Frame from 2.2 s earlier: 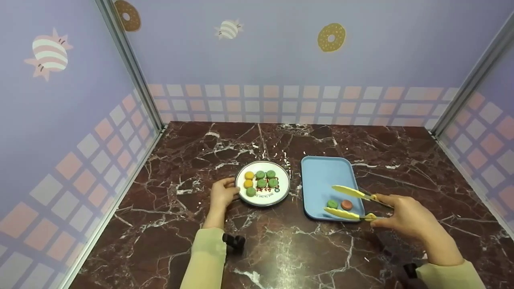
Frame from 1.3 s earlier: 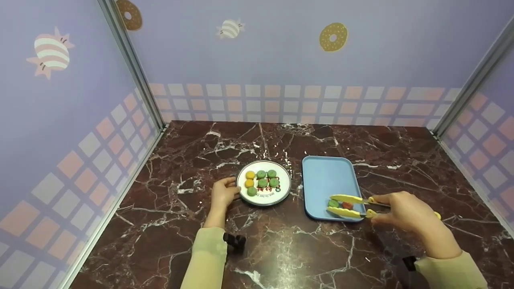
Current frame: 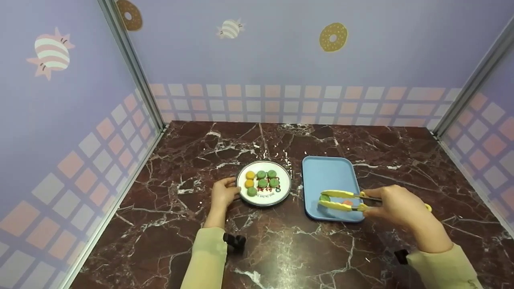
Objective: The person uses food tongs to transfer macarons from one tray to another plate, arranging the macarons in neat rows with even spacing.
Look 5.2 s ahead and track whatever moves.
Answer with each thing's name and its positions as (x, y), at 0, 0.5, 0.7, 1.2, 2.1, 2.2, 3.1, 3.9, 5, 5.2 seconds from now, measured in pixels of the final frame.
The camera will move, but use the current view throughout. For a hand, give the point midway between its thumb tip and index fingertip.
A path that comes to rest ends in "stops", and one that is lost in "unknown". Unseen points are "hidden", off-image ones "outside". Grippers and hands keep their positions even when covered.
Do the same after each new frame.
yellow food tongs: (369, 203) (344, 193) (333, 190) (312, 188) (298, 188) (298, 188) (299, 188) (330, 190) (384, 205) (392, 209)
green macaron: (325, 198) (302, 192) (293, 191) (275, 190) (263, 191) stops
right hand: (359, 199) (335, 191) (325, 189) (304, 186) (290, 188) (290, 187) (292, 188) (323, 189) (375, 202) (383, 207)

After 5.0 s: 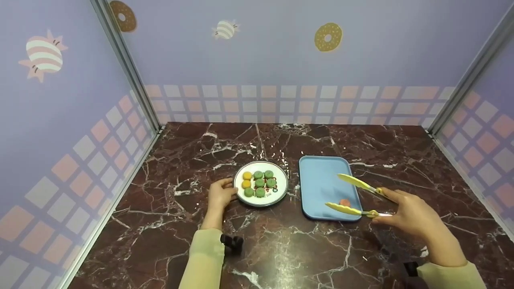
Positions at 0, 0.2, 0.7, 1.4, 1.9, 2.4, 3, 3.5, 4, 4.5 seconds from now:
yellow food tongs: (381, 204) (388, 208) (392, 212) (392, 212) (391, 213) (390, 210) (370, 200) (344, 191) (319, 188) (311, 188)
pink macaron: (345, 203) (345, 203) (345, 203) (345, 203) (345, 203) (343, 201) (324, 193) (300, 188) (279, 188) (273, 190)
right hand: (371, 201) (379, 206) (382, 211) (380, 211) (381, 211) (379, 209) (360, 197) (336, 189) (311, 187) (304, 187)

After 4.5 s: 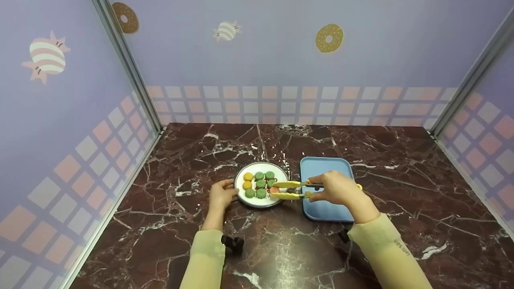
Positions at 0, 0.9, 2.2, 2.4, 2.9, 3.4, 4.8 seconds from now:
yellow food tongs: (312, 189) (310, 190) (359, 184) (378, 178) (404, 182) (407, 189) (406, 193)
right hand: (305, 188) (303, 190) (354, 180) (372, 173) (398, 178) (404, 187) (404, 192)

